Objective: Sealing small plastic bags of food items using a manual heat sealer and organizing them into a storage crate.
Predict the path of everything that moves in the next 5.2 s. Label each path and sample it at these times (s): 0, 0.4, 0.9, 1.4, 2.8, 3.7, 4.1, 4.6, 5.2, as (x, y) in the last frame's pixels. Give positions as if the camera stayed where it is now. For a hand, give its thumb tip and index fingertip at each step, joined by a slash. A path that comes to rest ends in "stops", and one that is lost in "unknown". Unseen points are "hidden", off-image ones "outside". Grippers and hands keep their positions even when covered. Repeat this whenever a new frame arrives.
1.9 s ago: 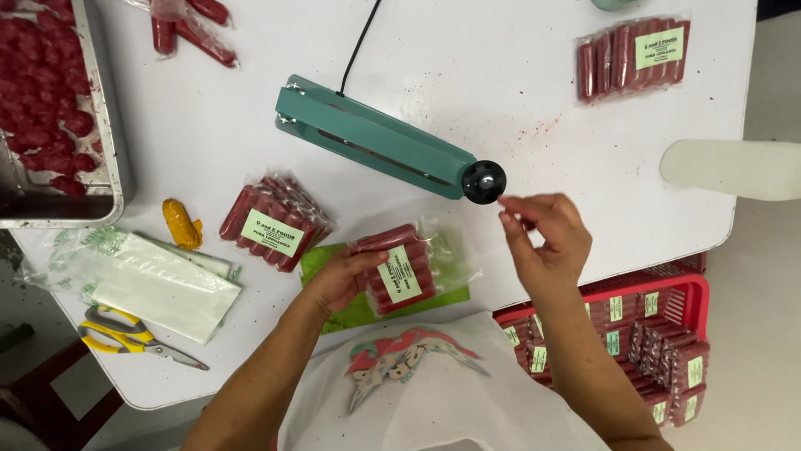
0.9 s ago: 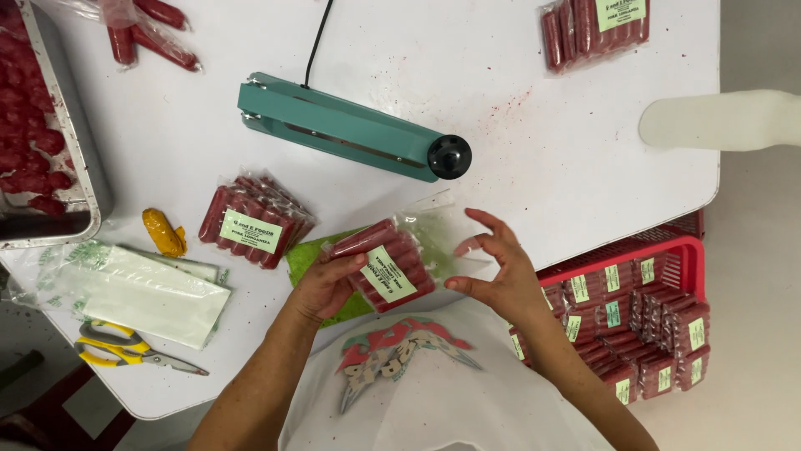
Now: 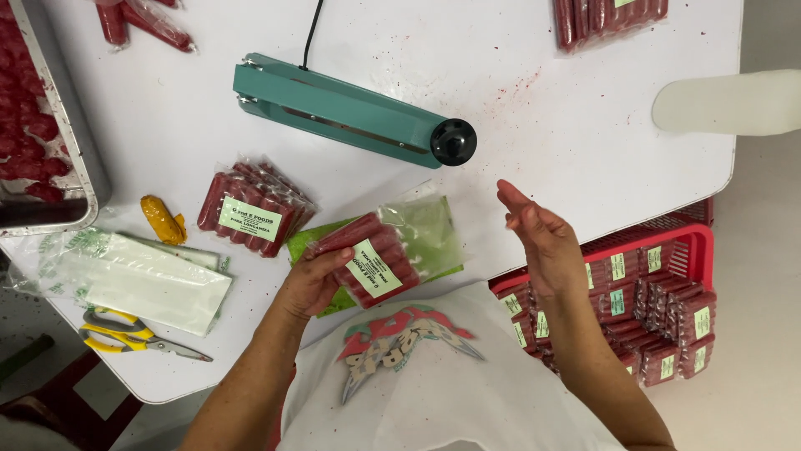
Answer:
labeled sausage pack: (372, 262) (376, 261) (378, 263) (384, 271) (387, 275) (354, 154) (347, 150) stops
teal heat sealer: (350, 111) (350, 111) (350, 111) (350, 111) (350, 111) (332, 105) stops
left hand: (356, 250)/(369, 222) (356, 256)/(361, 229) (366, 257)/(376, 232) (371, 268)/(381, 243) (372, 268)/(382, 243) (320, 153)/(333, 148) (316, 147)/(329, 146) (321, 150)/(323, 141) (320, 152)/(322, 146)
right hand: (528, 205)/(511, 226) (450, 265)/(479, 204) (509, 211)/(526, 180) (446, 245)/(472, 177) (494, 217)/(501, 188) (413, 108)/(405, 97) (418, 107)/(406, 94) (423, 108)/(407, 101) (424, 110)/(408, 102)

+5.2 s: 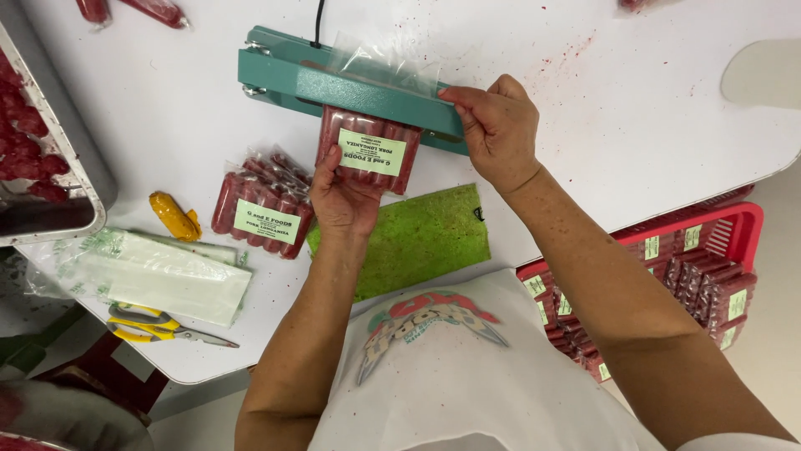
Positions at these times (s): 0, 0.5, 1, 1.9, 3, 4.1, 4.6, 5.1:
labeled sausage pack: (370, 148) (372, 147) (371, 148) (295, 306) (286, 234) (665, 317) (687, 305) (687, 307)
stack of labeled sausage packs: (265, 205) (265, 205) (265, 205) (265, 205) (296, 196) (659, 309) (678, 296) (681, 297)
teal heat sealer: (358, 91) (358, 91) (359, 91) (382, 105) stops
left hand: (342, 149)/(343, 140) (342, 150)/(343, 141) (342, 150)/(344, 138) (268, 291)/(269, 299) (299, 270)/(268, 244) (695, 345)/(705, 323) (725, 318)/(701, 269) (705, 323)/(689, 262)
right hand: (464, 103)/(445, 94) (463, 102)/(446, 95) (464, 102)/(446, 95) (334, 330)/(308, 270) (304, 228)/(326, 164) (675, 343)/(655, 315) (685, 317)/(663, 295) (698, 323)/(677, 300)

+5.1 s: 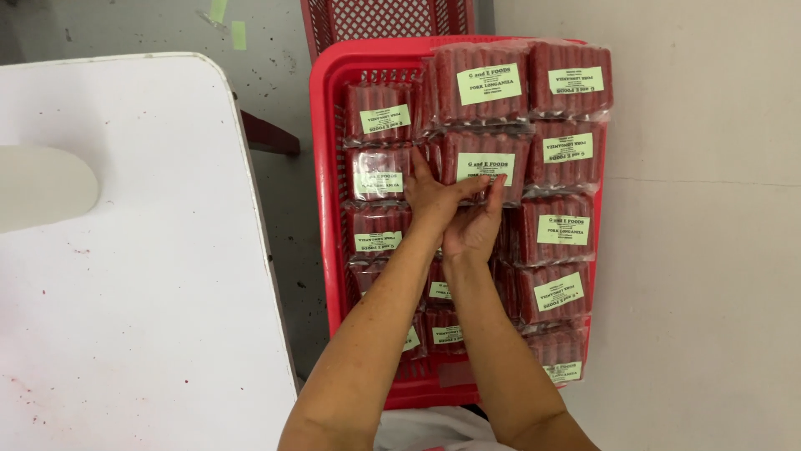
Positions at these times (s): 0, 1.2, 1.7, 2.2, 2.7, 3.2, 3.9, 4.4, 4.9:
labeled sausage pack: (483, 168) (471, 192) stops
stack of labeled sausage packs: (476, 160) (444, 201) stops
left hand: (491, 182)/(412, 151) outside outside outside outside outside outside outside outside
right hand: (501, 176)/(473, 173) outside outside outside outside/(72, 436) outside outside outside outside

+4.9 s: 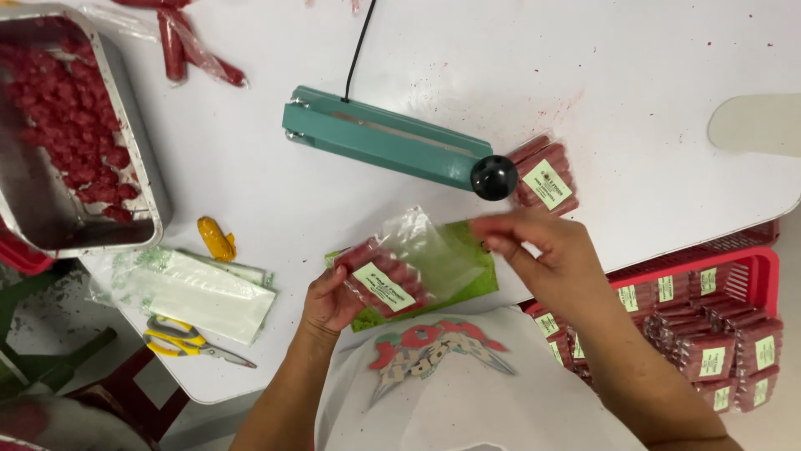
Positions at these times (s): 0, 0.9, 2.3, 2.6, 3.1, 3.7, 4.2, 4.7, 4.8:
teal heat sealer: (393, 143) (393, 143) (376, 142) (379, 137) stops
labeled sausage pack: (384, 282) (389, 299) (402, 205) (385, 179) (377, 180) stops
left hand: (343, 263)/(373, 241) (350, 282)/(386, 257) (365, 200)/(382, 180) (344, 188)/(353, 170) (337, 185)/(351, 171) stops
right hand: (487, 245)/(474, 229) (487, 226)/(489, 221) (428, 167)/(425, 136) (452, 144)/(444, 121) (463, 137)/(451, 115) (465, 139)/(451, 121) stops

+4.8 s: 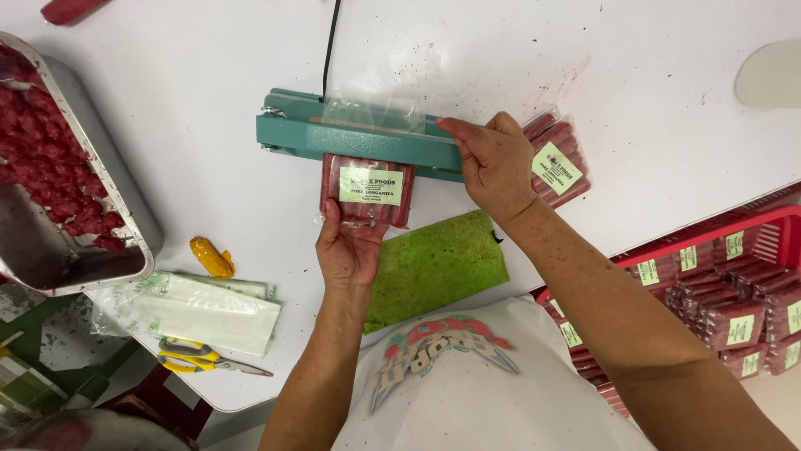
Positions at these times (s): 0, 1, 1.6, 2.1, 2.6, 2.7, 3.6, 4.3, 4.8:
teal heat sealer: (367, 139) (378, 152) (378, 152) (378, 152) (378, 152) (378, 152) (378, 152) (372, 144) (380, 151)
labeled sausage pack: (369, 189) (374, 255) (312, 241) (299, 242) stops
labeled sausage pack: (557, 167) (557, 167) (552, 172) (520, 214) (443, 279) (434, 280) (422, 267) (377, 238) (491, 268)
left hand: (328, 202)/(342, 183) (349, 265)/(351, 247) (300, 254)/(277, 242) (478, 248)/(455, 214) (432, 262)/(438, 261) (420, 275)/(416, 271) (399, 262)/(404, 250) (339, 247)/(349, 236) (450, 342)/(466, 267)
right hand: (462, 137)/(442, 123) (410, 264)/(413, 214) (530, 212)/(560, 183) (520, 231)/(542, 212) (504, 263)/(513, 249) (525, 263)/(536, 235) (553, 212)/(565, 186) (437, 181)/(439, 164) (556, 273)/(505, 232)

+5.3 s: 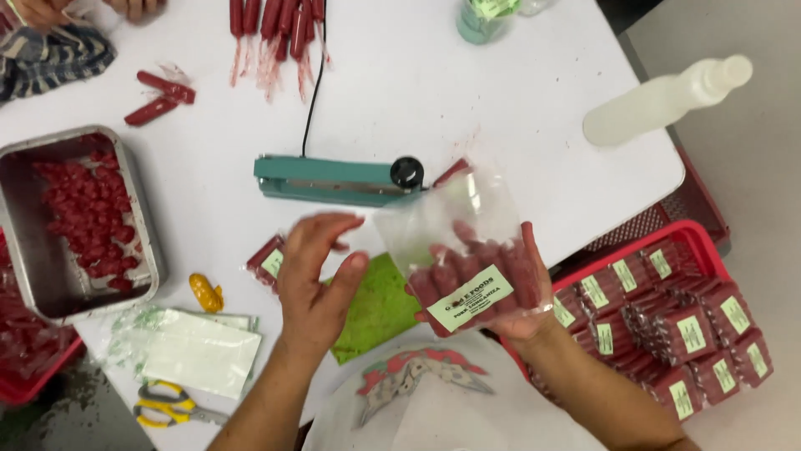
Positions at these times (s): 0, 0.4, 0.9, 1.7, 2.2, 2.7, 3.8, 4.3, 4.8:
labeled sausage pack: (473, 287) (486, 340) (475, 340) (445, 353) (447, 346) (444, 346) (468, 320) (454, 327) (447, 327)
left hand: (364, 256)/(362, 223) (428, 320)/(401, 316) (390, 385)/(425, 362) (409, 394)/(463, 363) (384, 366)/(454, 348) (374, 379)/(451, 361) (358, 359)/(352, 356) (399, 356)/(415, 349) (389, 372)/(449, 341)
right hand: (528, 227)/(456, 225) (540, 260)/(445, 288) (472, 333)/(466, 314) (438, 347)/(431, 323) (439, 342)/(432, 322) (438, 337)/(431, 321) (473, 307)/(467, 291) (452, 315)/(448, 302) (446, 317)/(439, 305)

